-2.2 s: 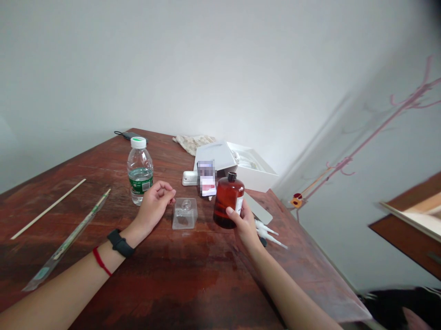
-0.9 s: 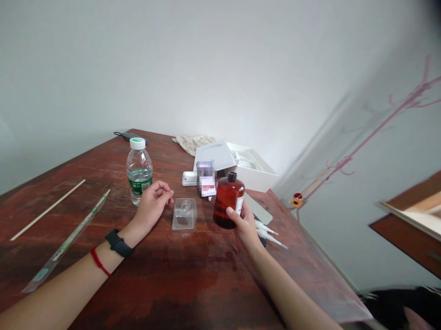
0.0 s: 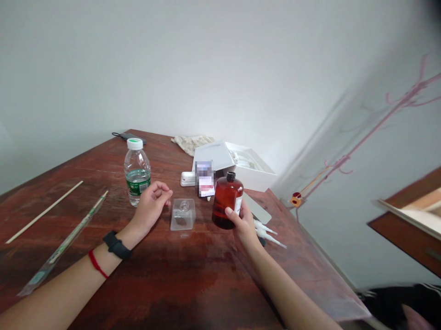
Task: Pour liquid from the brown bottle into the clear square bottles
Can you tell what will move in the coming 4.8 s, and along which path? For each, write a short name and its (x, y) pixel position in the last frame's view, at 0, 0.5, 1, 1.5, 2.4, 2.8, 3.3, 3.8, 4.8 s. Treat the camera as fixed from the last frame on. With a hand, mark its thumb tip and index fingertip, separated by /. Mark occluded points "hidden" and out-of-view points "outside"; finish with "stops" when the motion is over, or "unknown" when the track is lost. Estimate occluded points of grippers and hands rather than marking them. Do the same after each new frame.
brown bottle with white label: (227, 202) (227, 202) (228, 202) (228, 202) (229, 200) (230, 200) (225, 209) (202, 236) (193, 232)
left hand: (174, 192)/(167, 193) (174, 193)/(168, 193) (174, 195)/(167, 195) (174, 195)/(167, 195) (189, 209)/(187, 197) (190, 209)/(188, 202) (192, 209)/(187, 185) (217, 274)/(205, 199) (205, 247)/(196, 206)
right hand: (225, 208)/(228, 195) (225, 208)/(228, 195) (225, 208)/(228, 194) (225, 208)/(228, 195) (226, 207)/(229, 196) (234, 206)/(229, 195) (231, 222)/(221, 199) (219, 273)/(199, 217) (210, 283)/(188, 222)

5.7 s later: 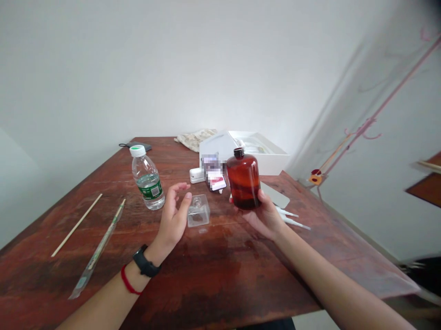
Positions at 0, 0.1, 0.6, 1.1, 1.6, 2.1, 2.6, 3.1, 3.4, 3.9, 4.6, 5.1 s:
brown bottle with white label: (243, 180) (246, 179) (246, 183) (244, 184) (238, 192) (231, 198) (230, 202) (228, 204) stops
clear square bottle: (198, 211) (198, 211) (197, 210) (196, 209) (192, 207) (191, 209) (190, 209) (189, 207) (188, 205) (189, 207) (190, 210) (191, 212)
left hand: (189, 193)/(187, 187) (191, 193)/(187, 187) (208, 210)/(197, 196) (207, 207)/(197, 197) (203, 204)/(195, 193) (206, 210)/(197, 196) (205, 211)/(197, 192) (207, 215)/(196, 193) (207, 216)/(195, 192) (209, 217)/(198, 195) (205, 211)/(199, 199) (202, 208)/(200, 200)
right hand: (255, 191)/(239, 186) (259, 186)/(241, 183) (263, 182)/(239, 188) (259, 184)/(239, 186) (252, 188)/(234, 192) (243, 194)/(231, 195) (240, 198)/(228, 198) (237, 199)/(227, 198) (236, 199)/(226, 196) (235, 200)/(226, 198) (234, 200)/(230, 198) (233, 200)/(233, 199)

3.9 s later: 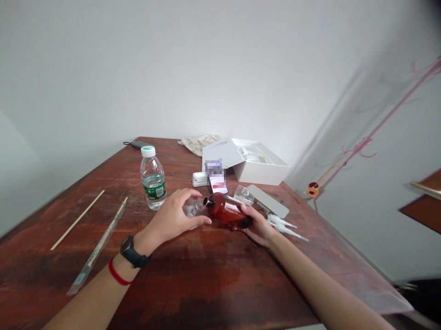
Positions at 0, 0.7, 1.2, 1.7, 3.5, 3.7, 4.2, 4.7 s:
left hand: (212, 221)/(202, 199) (208, 215)/(202, 202) (205, 212)/(203, 203) (204, 213)/(206, 204) (211, 219)/(205, 202) stops
right hand: (237, 207)/(228, 204) (236, 206)/(232, 204) (235, 207)/(235, 205) (236, 207)/(235, 205) (238, 207)/(239, 203) unknown

